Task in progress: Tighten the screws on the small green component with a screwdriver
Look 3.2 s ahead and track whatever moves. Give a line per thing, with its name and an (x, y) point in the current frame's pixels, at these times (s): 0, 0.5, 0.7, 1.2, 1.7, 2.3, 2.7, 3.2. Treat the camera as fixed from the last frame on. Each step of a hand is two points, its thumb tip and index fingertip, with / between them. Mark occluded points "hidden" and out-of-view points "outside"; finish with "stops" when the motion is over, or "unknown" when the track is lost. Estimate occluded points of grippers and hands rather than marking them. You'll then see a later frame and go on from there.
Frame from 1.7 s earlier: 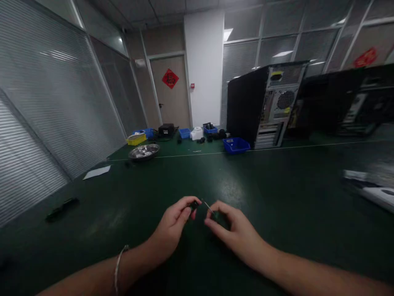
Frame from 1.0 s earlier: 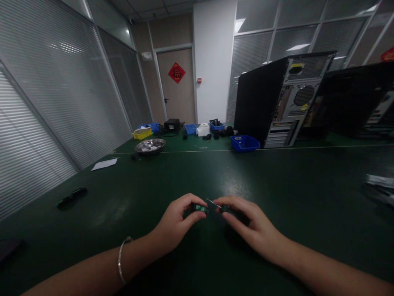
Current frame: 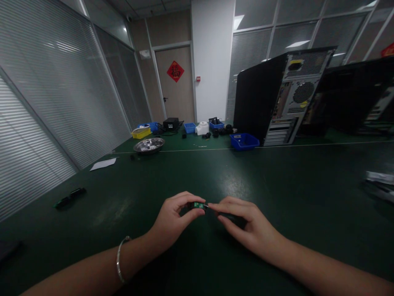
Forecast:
small green and black circuit component: (199, 206) (199, 208) (200, 208) (199, 207) (198, 204) (198, 202) (192, 200) (190, 198)
left hand: (203, 212)/(206, 204) (204, 214)/(207, 206) (205, 215)/(208, 207) (204, 214)/(207, 205) (204, 210)/(207, 201) (200, 202)/(205, 194) (198, 202)/(201, 194) (194, 203)/(194, 194)
right hand: (223, 219)/(207, 204) (223, 221)/(208, 205) (222, 221)/(207, 206) (222, 222)/(206, 205) (219, 218)/(206, 203) (219, 216)/(206, 202) (219, 217)/(207, 203) (219, 212)/(207, 200)

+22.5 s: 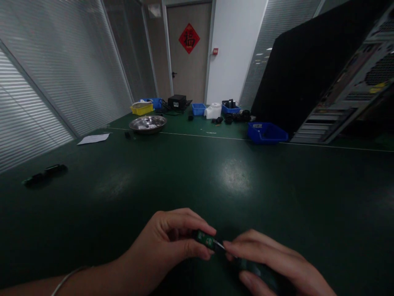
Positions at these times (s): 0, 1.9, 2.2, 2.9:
left hand: (211, 256)/(216, 234) (211, 263)/(213, 239) (213, 262)/(215, 241) (211, 245)/(215, 229)

